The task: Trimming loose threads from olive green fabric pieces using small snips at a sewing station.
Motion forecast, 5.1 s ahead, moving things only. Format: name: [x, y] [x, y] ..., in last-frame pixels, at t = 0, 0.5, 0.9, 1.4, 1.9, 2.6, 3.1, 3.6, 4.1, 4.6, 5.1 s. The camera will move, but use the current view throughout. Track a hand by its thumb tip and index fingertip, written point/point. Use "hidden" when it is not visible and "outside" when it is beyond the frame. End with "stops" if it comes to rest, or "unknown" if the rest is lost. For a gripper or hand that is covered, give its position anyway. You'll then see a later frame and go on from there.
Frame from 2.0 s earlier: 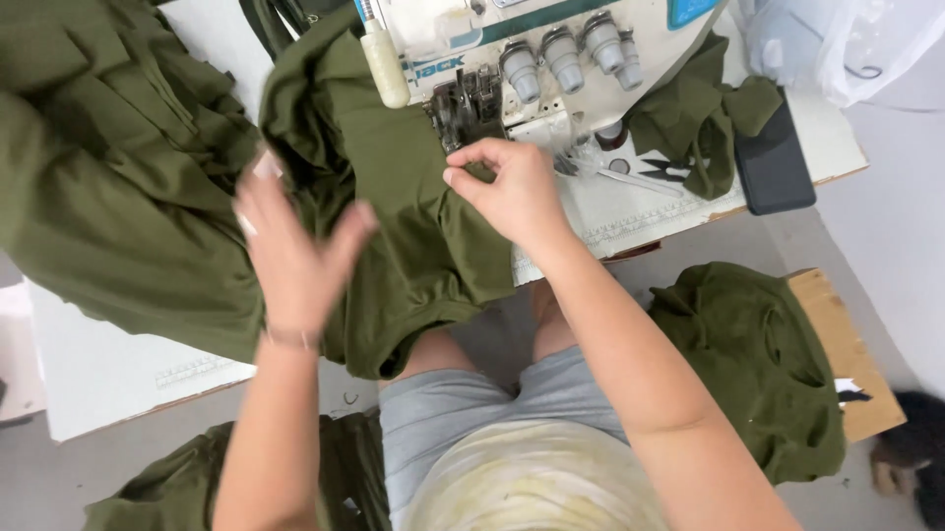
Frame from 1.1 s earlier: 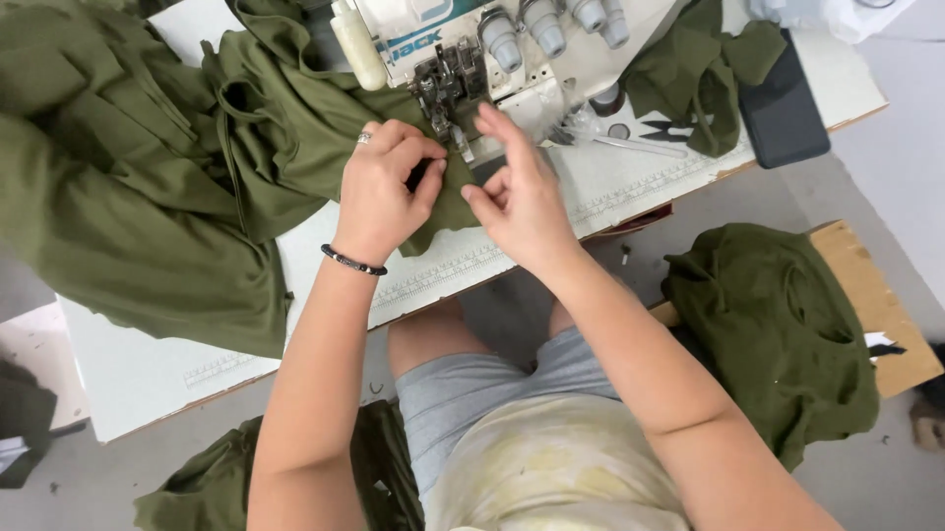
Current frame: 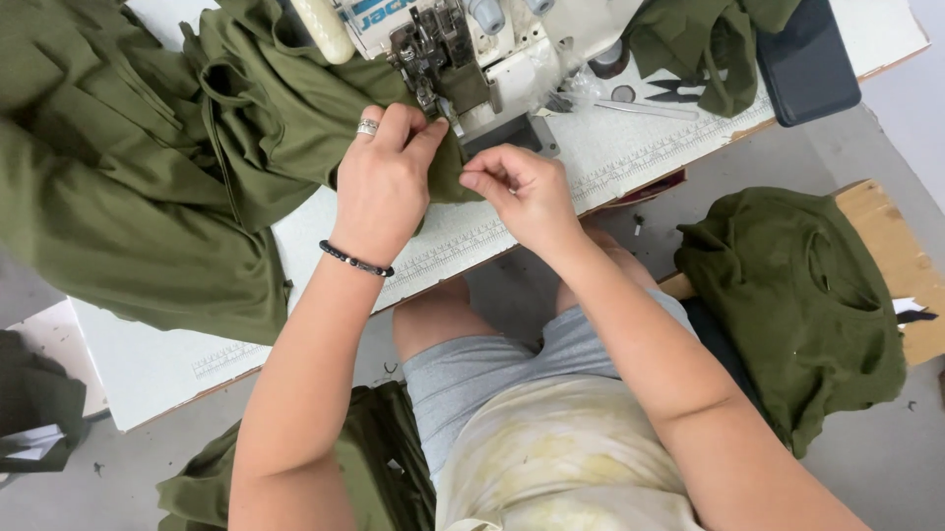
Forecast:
olive green shirt: [292, 106] [298, 111] [293, 108] [278, 118] [284, 116] [278, 123] [272, 123] [280, 120] stops
left hand: [427, 134]/[439, 134] [442, 151]/[443, 127] [436, 151]/[424, 134] [434, 168]/[434, 160] [432, 167]/[436, 171] [434, 160]/[433, 154] [439, 165]/[434, 153] [432, 166]/[432, 164] [427, 167]/[430, 160] stops
right hand: [468, 172]/[467, 168] [472, 183]/[475, 197] [451, 146]/[454, 158] [455, 155]/[464, 161] [475, 149]/[487, 147] [440, 134]/[482, 120] [450, 138]/[484, 130] [459, 147]/[493, 149] [451, 145]/[464, 141] [446, 137]/[454, 127] [460, 145]/[482, 145]

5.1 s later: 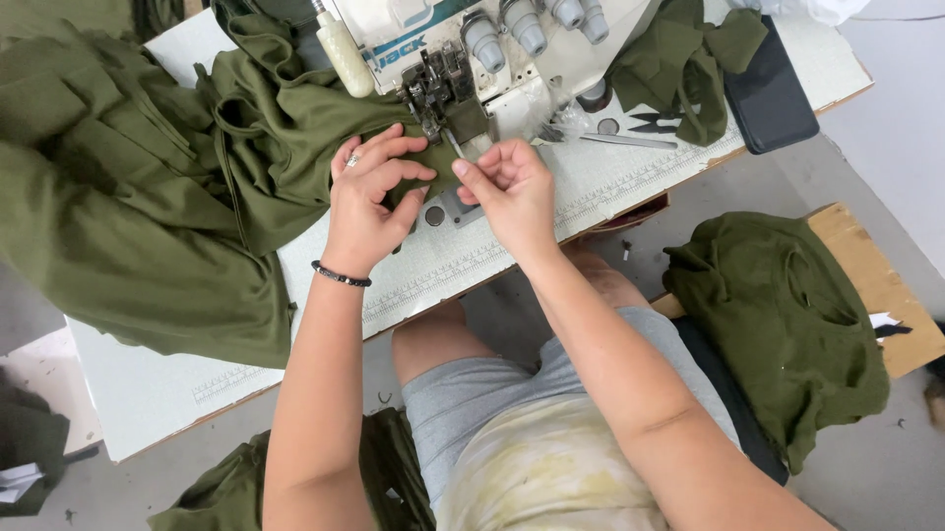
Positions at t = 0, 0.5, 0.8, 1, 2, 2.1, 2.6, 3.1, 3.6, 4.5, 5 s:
olive green shirt: [292, 136] [257, 114] [244, 150] [250, 160] [280, 218] [276, 225] [334, 231] [359, 187] [338, 180] [314, 200] [314, 200]
olive green fabric cuff band: [703, 112] [703, 112] [703, 112] [703, 112] [703, 112] [703, 112] [703, 112] [703, 112] [703, 112] [533, 191] [447, 236]
left hand: [422, 187]/[429, 181] [378, 137]/[390, 123] [403, 140]/[362, 144] [415, 177]/[399, 174] [403, 264]/[405, 260] [436, 282]/[423, 271] [387, 133]/[369, 141] [397, 97]/[369, 99] [466, 199]/[460, 195] [501, 209]/[501, 195] [444, 241]/[439, 229]
right hand: [459, 163]/[478, 164] [450, 155]/[479, 146] [481, 195]/[495, 190] [487, 193]/[497, 193] [463, 255]/[490, 221] [452, 261]/[485, 229] [443, 217]/[423, 215] [472, 203]/[463, 192] [701, 33]/[707, 13] [561, 192]/[576, 193] [457, 240]/[462, 205]

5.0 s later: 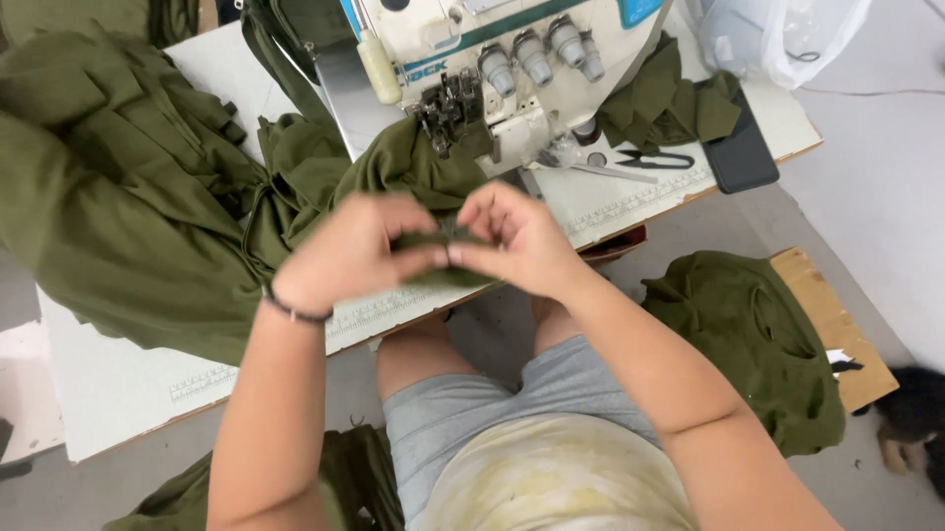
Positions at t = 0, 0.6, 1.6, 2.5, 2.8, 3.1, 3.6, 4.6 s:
olive green shirt: [337, 184] [350, 193] [344, 178] [333, 172] [324, 185] [316, 202] [338, 196] [350, 174]
olive green fabric cuff band: [443, 251] [442, 221] [450, 262] [450, 292] [448, 310] [450, 304] [423, 179] [429, 175]
left hand: [443, 251]/[439, 240] [441, 221]/[439, 207] [434, 252]/[445, 254] [464, 272]/[435, 265] [442, 292]/[415, 290] [426, 280]/[412, 289] [410, 154]/[378, 127] [392, 116]/[367, 87]
right hand: [454, 253]/[461, 221] [455, 209]/[476, 202] [475, 251]/[487, 257] [480, 268]/[471, 286] [475, 278]/[461, 292] [473, 275]/[457, 284] [455, 189]/[441, 179] [451, 160]/[476, 172]

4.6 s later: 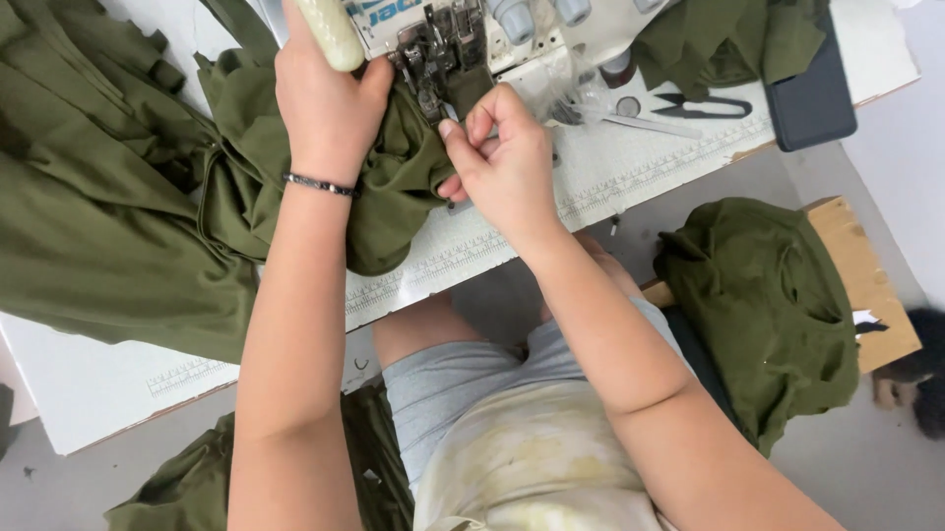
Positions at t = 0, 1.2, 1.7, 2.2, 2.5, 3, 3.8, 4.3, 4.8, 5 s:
olive green shirt: [310, 162] [291, 217] [287, 181] [295, 184] [295, 177] [300, 187] [309, 199] [290, 193] [276, 224] [276, 217]
olive green fabric cuff band: [421, 133] [407, 167] [429, 166] [403, 153] [394, 163] [402, 165] [378, 130] [421, 146] [400, 215] [417, 205]
left hand: [367, 55]/[328, 15] [348, 108]/[320, 71] [412, 133]/[377, 123] [381, 78]/[354, 61] [391, 71]/[355, 56] [386, 99]/[365, 74] [303, 104]/[288, 78] [377, 203]/[389, 165] [371, 250]/[370, 211] [373, 220]/[384, 202]
right hand: [448, 123]/[481, 141] [412, 245]/[397, 166] [440, 230]/[463, 189] [418, 222]/[439, 191] [400, 247]/[407, 226] [408, 252]/[423, 219] [399, 177]/[430, 90] [433, 214]/[458, 162] [441, 237]/[380, 170] [419, 248]/[378, 128]

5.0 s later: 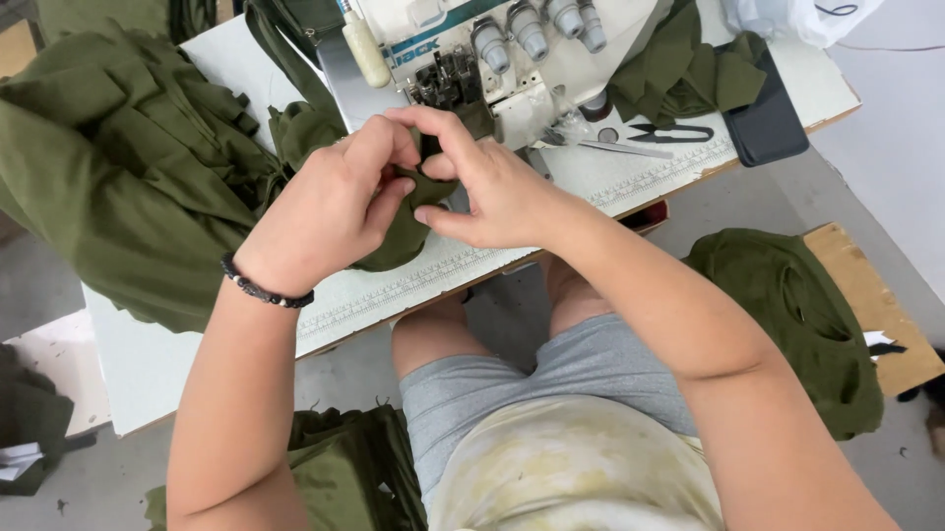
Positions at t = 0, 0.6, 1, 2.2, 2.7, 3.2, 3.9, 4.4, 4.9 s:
olive green shirt: [325, 177] [312, 200] [318, 149] [309, 147] [305, 144] [299, 142] [289, 174] [279, 153] [273, 148]
olive green fabric cuff band: [424, 174] [449, 187] [448, 179] [462, 210] [463, 204] [452, 197] [448, 189] stops
left hand: [392, 186]/[399, 167] [256, 195]/[257, 178] [380, 214]/[404, 176] [456, 201]/[440, 206] [468, 203]/[462, 193] [447, 197]/[441, 194] [408, 149]/[418, 147] [427, 158]/[413, 164] [434, 178]/[424, 173]
right hand: [426, 211]/[397, 117] [472, 258]/[487, 243] [468, 254]/[483, 248] [459, 245]/[489, 200] [472, 244]/[494, 222] [462, 231]/[481, 206] [463, 243]/[489, 215] [459, 245]/[484, 213] [449, 233]/[472, 193]

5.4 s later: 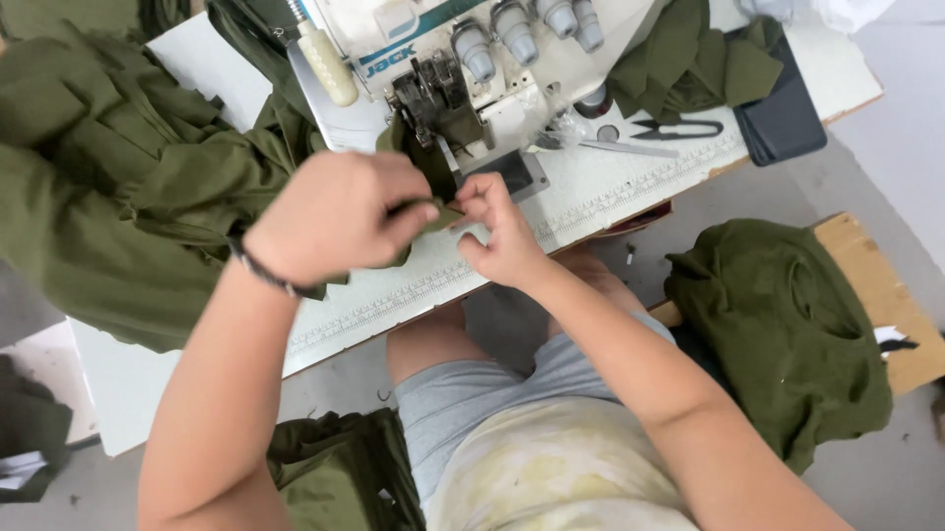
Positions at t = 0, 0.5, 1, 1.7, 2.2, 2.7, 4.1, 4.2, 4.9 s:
olive green shirt: [244, 192] [277, 214] [274, 215] [266, 224] [269, 213] [264, 216] [290, 271] [291, 271] [359, 248]
olive green fabric cuff band: [428, 180] [416, 166] [421, 166] [405, 152] [392, 138] [357, 113] [432, 240] [437, 240] [531, 208]
left hand: [432, 214]/[424, 219] [441, 225]/[449, 215] [450, 221]/[449, 224] [439, 201]/[439, 208] [441, 195]/[436, 190] [398, 159]/[399, 134] [380, 225]/[403, 238] [377, 234]/[402, 242] [262, 264]/[197, 266]
right hand: [463, 235]/[464, 201] [488, 214]/[483, 184] [455, 178]/[485, 151] [449, 189]/[473, 157] [452, 155]/[476, 144] [485, 193]/[501, 189] [462, 251]/[462, 232] [479, 241]/[475, 233] [559, 217]/[558, 204]

